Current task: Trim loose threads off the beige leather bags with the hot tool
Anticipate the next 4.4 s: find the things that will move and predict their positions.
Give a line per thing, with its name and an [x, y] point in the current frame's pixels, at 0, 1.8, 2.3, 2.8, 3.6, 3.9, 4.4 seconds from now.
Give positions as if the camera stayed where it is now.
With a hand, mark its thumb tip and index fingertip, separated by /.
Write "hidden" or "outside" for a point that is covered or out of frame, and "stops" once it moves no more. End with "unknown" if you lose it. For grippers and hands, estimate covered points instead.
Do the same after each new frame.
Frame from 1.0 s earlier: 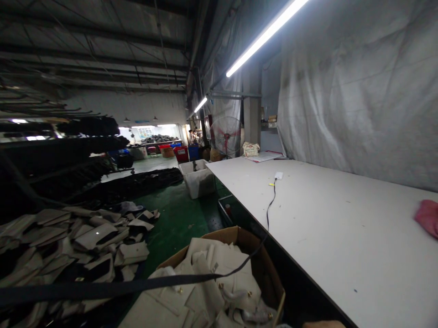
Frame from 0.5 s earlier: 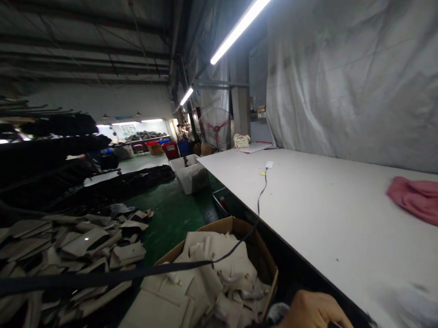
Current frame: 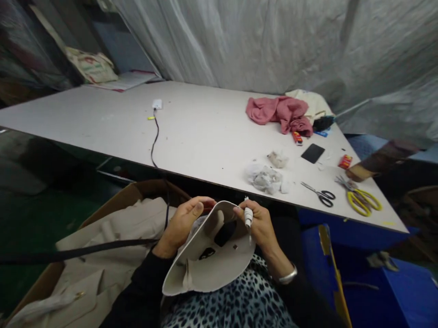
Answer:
white pen-shaped hot tool: [248, 216] hidden hidden [295, 235] [258, 227] [258, 226] [276, 237]
beige leather bag: hidden [156, 228] [160, 223] [155, 223] [177, 226] [179, 227] [204, 267]
left hand: [202, 202]/[212, 203] [171, 245]/[170, 233] [176, 220]/[173, 218] [121, 215]/[117, 218] [137, 201]/[151, 207] [154, 203]/[156, 204] [177, 216]/[179, 212]

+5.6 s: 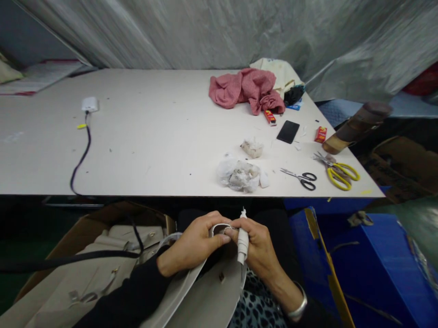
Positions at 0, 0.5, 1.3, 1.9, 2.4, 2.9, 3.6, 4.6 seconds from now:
white pen-shaped hot tool: [243, 242] [293, 212] [271, 181] [262, 192] [259, 193] stops
beige leather bag: [202, 287] [215, 255] [232, 244] [231, 244] [230, 243] [232, 239] stops
left hand: [229, 237]/[235, 231] [229, 208]/[225, 213] [238, 212]/[235, 220] [237, 212]/[234, 220] [234, 212]/[232, 220] stops
right hand: [228, 231]/[226, 233] [277, 195]/[269, 189] [262, 178]/[267, 173] [255, 185]/[255, 181] [254, 186]/[252, 182] [254, 185]/[252, 181] [257, 184]/[251, 181] [259, 184]/[253, 180]

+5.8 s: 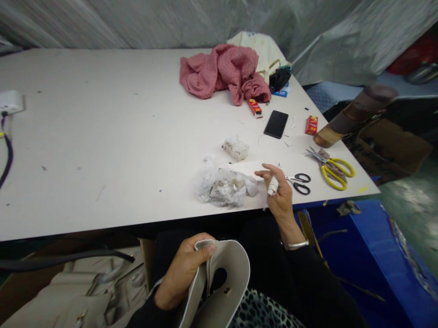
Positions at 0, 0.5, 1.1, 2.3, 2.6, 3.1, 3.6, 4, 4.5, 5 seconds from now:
white pen-shaped hot tool: [273, 185] [271, 213] [259, 210] [250, 226] [260, 229] [263, 208] [262, 215] [253, 224] [247, 228] [275, 280]
beige leather bag: [216, 287] [214, 294] [203, 313] outside outside [195, 324] outside outside outside outside
left hand: [217, 244]/[214, 251] [222, 246]/[218, 250] [221, 250]/[218, 252] [236, 268]/[232, 272] [228, 265]/[224, 267] [210, 251]/[207, 250] [212, 253]/[210, 251] [213, 255]/[213, 252] [216, 257]/[213, 254] [214, 259]/[211, 257]
right hand: [268, 177]/[265, 167] [244, 201]/[243, 197] [236, 202]/[237, 197] [231, 237]/[237, 249] [239, 229]/[236, 240] [244, 199]/[240, 197] [240, 203]/[237, 201] [231, 230]/[229, 238] [225, 232]/[225, 240] [237, 270]/[231, 268]

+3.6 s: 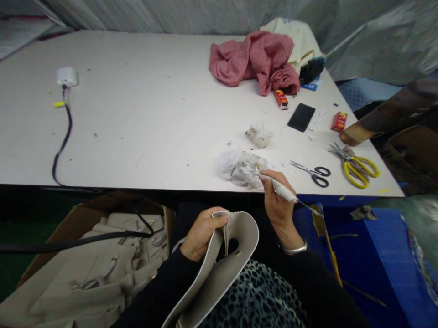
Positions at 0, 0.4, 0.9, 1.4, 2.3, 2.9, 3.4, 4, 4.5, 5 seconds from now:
white pen-shaped hot tool: [283, 190] [272, 199] [265, 202] [291, 240] [241, 288] [217, 260] [224, 256] [242, 287] [242, 279] [247, 254]
beige leather bag: [216, 269] [215, 273] [216, 275] [213, 278] [174, 269] [171, 263] [162, 269] [139, 320] outside outside
left hand: [233, 217]/[229, 218] [234, 218]/[232, 219] [236, 220]/[231, 220] [235, 221]/[230, 222] [133, 247]/[132, 243] [133, 264]/[129, 261] [119, 281]/[114, 279] outside [203, 280]/[218, 255] [226, 251]/[227, 240]
right hand: [263, 178]/[260, 177] [252, 200]/[248, 209] [246, 202]/[243, 210] [257, 229]/[251, 227] [221, 286]/[220, 270] [208, 267]/[210, 258] [208, 261]/[218, 251] [211, 293]/[232, 275] [216, 272]/[230, 266] [230, 243]/[236, 237]

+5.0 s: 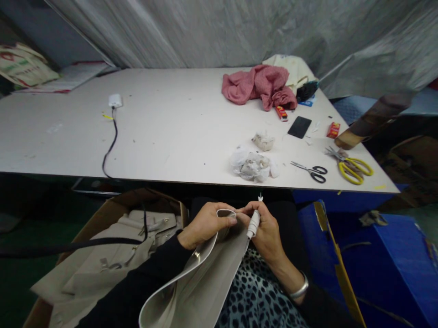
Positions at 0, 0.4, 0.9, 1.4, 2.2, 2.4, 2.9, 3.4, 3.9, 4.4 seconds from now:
white pen-shaped hot tool: [254, 223] [290, 190] [282, 178] [281, 176] [273, 204] [273, 205] [263, 202] [288, 180] [280, 174] [263, 190]
beige leather bag: [198, 276] [207, 268] [214, 261] [207, 264] [204, 274] [205, 274] [208, 269] [205, 259] [195, 261] [198, 265]
left hand: [237, 221]/[238, 216] [239, 217]/[239, 219] [240, 220]/[240, 220] [239, 219]/[239, 219] [241, 223]/[240, 221] [242, 223]/[240, 222] [245, 228]/[242, 227] [230, 210]/[226, 211] [216, 205]/[212, 207] [223, 211]/[219, 212]
right hand: [241, 214]/[245, 211] [276, 178]/[271, 174] [268, 169]/[267, 169] [267, 169]/[266, 169] [253, 203]/[251, 211] [253, 204]/[250, 211] [246, 204]/[249, 216] [272, 172]/[269, 175] [266, 167]/[264, 168] [246, 188]/[243, 193]

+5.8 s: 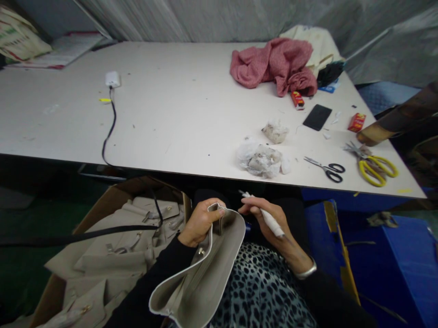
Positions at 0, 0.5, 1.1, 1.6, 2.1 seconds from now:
white pen-shaped hot tool: [271, 222] [240, 227] stops
beige leather bag: [202, 273] [202, 287] [198, 292] [194, 289] [194, 283]
left hand: [229, 210]/[225, 211] [230, 217]/[228, 216] [231, 224]/[231, 225] [226, 229]/[229, 221] [221, 215]/[224, 215]
right hand: [250, 210]/[241, 205] [224, 226]/[228, 221] [226, 227]/[232, 227] [231, 223]/[231, 226] [232, 224]/[232, 225]

